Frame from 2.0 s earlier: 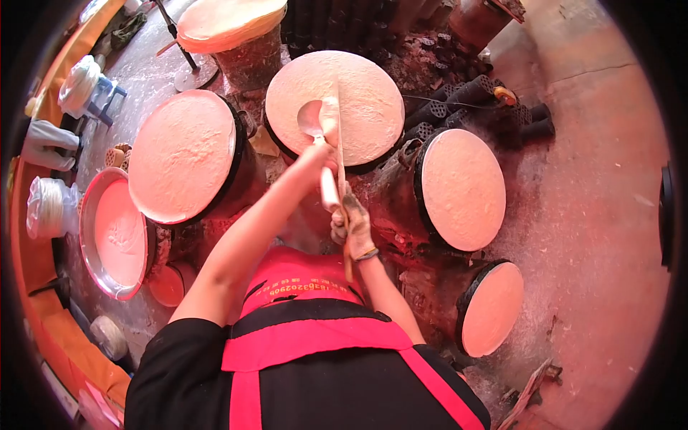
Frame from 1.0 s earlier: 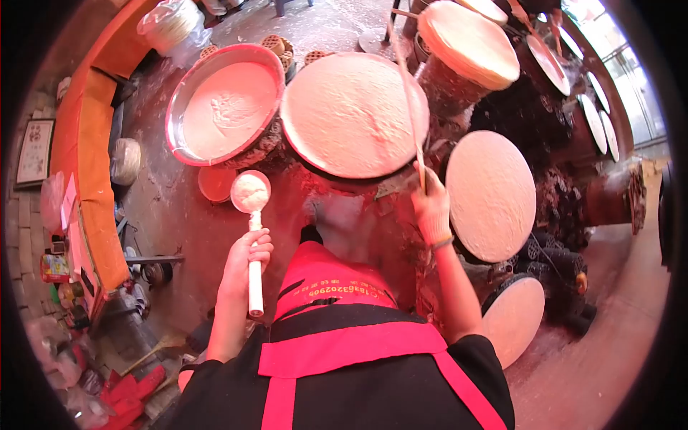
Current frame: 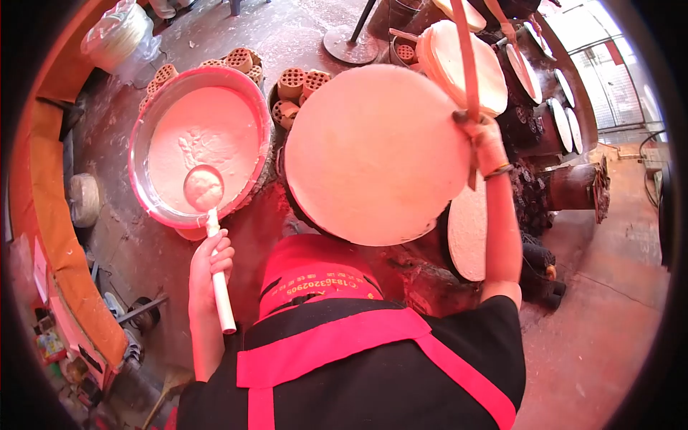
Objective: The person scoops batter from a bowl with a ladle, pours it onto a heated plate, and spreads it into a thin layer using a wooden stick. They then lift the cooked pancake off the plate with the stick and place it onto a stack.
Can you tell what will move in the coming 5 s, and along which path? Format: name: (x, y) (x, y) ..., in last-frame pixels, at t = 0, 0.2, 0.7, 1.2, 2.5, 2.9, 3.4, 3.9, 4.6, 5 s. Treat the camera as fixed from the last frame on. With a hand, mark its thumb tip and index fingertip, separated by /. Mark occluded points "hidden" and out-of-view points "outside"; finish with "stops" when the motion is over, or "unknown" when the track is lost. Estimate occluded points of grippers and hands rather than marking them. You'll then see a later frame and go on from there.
metal ladle with pale handle: (213, 228) (224, 210) (285, 223) (271, 224) (108, 131) hidden (156, 58) (407, 166) (429, 129) (295, 147)
long flat wooden stick: (469, 70) (519, 46) (446, 69) (399, 31) (162, 145) (95, 37) (268, 80) (439, 192) (400, 217) (394, 202)
thin round pancake: (376, 154) (439, 116) (483, 57) (468, 71) stops
left hand: (217, 233)/(222, 231) (228, 218)/(234, 215) (286, 227)/(291, 225) (260, 231)/(281, 226) (103, 126)/(110, 131) unknown
right hand: (458, 117)/(455, 114) (523, 83)/(517, 77) (488, 79)/(488, 80) (448, 89)/(452, 75) (210, 228)/(190, 195) (154, 135)/(120, 95) (296, 203)/(304, 171) (430, 238)/(434, 217) (369, 273)/(379, 265) (377, 216)/(394, 204)

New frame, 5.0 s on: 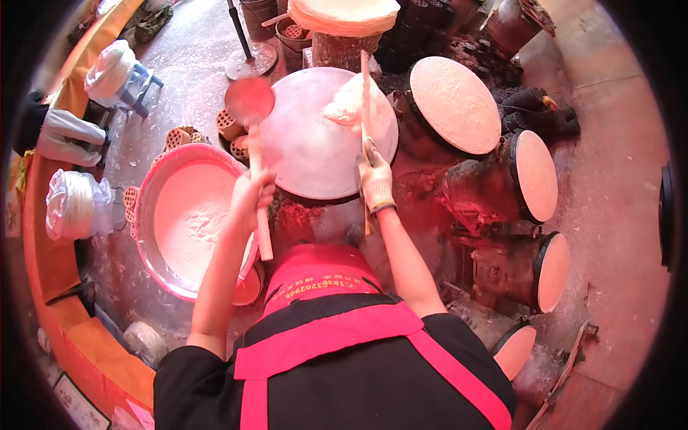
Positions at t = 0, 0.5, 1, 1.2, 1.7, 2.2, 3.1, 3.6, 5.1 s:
metal ladle with pale handle: (255, 150) (211, 247) (218, 231) (255, 222) (267, 235) (285, 255) (266, 256) (214, 304) (282, 271)
long flat wooden stick: (365, 134) (344, 137) (350, 146) (323, 142) (332, 135) (333, 139) (352, 176) (245, 164) (365, 182)
left hand: (274, 171)/(267, 173) (235, 249)/(235, 256) (243, 250)/(246, 255) (276, 244)/(273, 255) (290, 237)/(293, 249) (307, 251)/(309, 249) (292, 266)/(284, 250) (237, 316)/(233, 301) (306, 287)/(302, 274)
right hand: (361, 154)/(367, 136) (337, 152)/(344, 141) (353, 169)/(355, 158) (329, 164)/(327, 154) (348, 153)/(342, 149) (358, 151)/(346, 145) (408, 208)/(395, 197) (246, 179)/(240, 183) (387, 215)/(381, 201)

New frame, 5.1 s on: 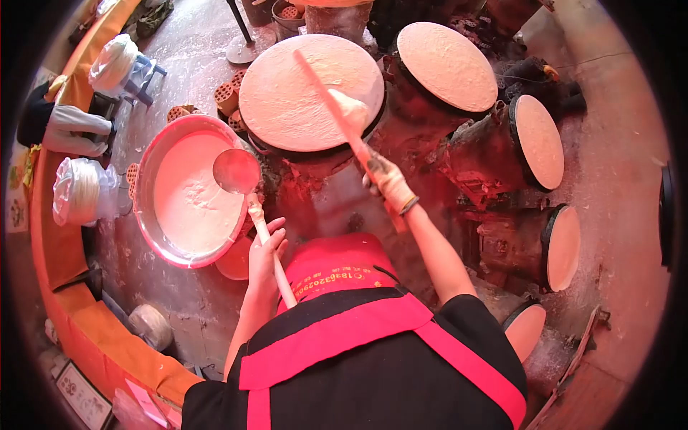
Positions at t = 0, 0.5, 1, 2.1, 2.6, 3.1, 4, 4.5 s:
metal ladle with pale handle: (257, 215) (284, 201) (277, 174) (300, 137) (231, 159) (358, 157) (580, 207) (599, 199)
long flat wooden stick: (346, 129) (369, 88) (338, 127) (319, 134) (292, 147) (447, 185) (562, 300) (592, 297)
thin round pancake: (562, 247) (562, 247) (562, 247) (562, 247) (562, 247) (562, 247) (557, 248) (587, 252)
left hand: (281, 231)/(279, 220) (312, 211)/(312, 211) (289, 185)/(293, 187) (311, 139)/(307, 139) (238, 160)/(234, 167) (358, 181)/(353, 182) (579, 206)/(578, 211) (599, 198)/(596, 202)
right hand: (370, 160)/(365, 150) (388, 112)/(380, 106) (348, 141)/(346, 134) (324, 165)/(326, 154) (312, 195)/(317, 177) (424, 213)/(431, 204) (551, 293)/(552, 294) (585, 287)/(581, 289)

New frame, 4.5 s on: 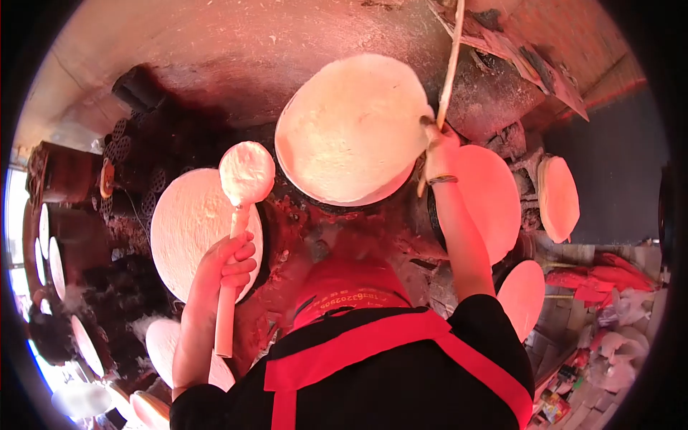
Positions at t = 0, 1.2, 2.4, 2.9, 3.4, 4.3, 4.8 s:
metal ladle with pale handle: (239, 226) (462, 173) (345, 79) (256, 201) (242, 235) (285, 258) (295, 263)
long flat wooden stick: (445, 97) (539, 175) (395, 163) (399, 169) (402, 157) (364, 152) (364, 149)
thin round pancake: (353, 127) (563, 200) stops
left hand: (238, 235)/(250, 236) (456, 172)/(470, 163) (334, 100)/(332, 96) (271, 204)/(263, 223) (261, 235)/(261, 238) (307, 255)/(313, 262) (316, 254)/(322, 265)
right hand: (424, 120)/(425, 125) (553, 201)/(554, 198) (380, 192)/(394, 178) (392, 199)/(396, 189) (405, 181)/(401, 174) (402, 177)/(389, 170) (416, 161)/(404, 159)

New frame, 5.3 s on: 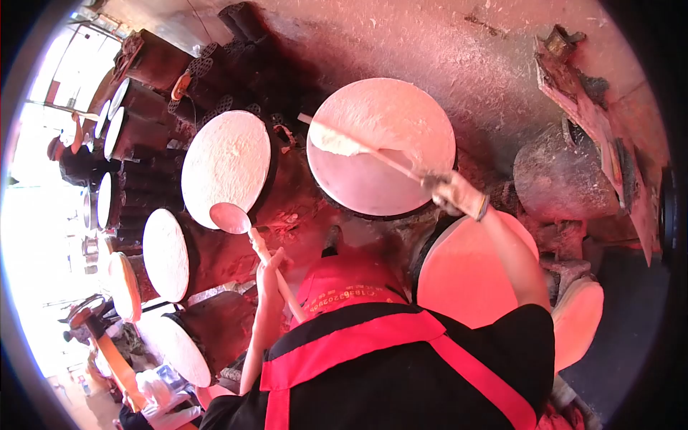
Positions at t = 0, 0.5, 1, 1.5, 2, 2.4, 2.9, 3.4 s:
metal ladle with pale handle: (259, 245) (262, 231) (223, 231) (197, 253) (216, 255) (242, 255) (268, 264) (272, 251)
long flat wooden stick: (376, 155) (424, 196) (341, 236) (302, 170) (300, 192) (359, 216) (424, 199) (377, 208)
left hand: (281, 252)/(283, 256) (281, 242)/(288, 240) (233, 244)/(232, 250) (207, 268)/(211, 253) (225, 274)/(225, 248) (253, 275)/(253, 249) (285, 282)/(289, 276) (285, 270)/(285, 269)
right hand: (423, 181)/(416, 171) (428, 219)/(427, 205) (331, 273)/(349, 257) (288, 187)/(301, 177) (293, 211)/(299, 200) (352, 232)/(361, 220) (420, 214)/(420, 204) (370, 229)/(380, 215)

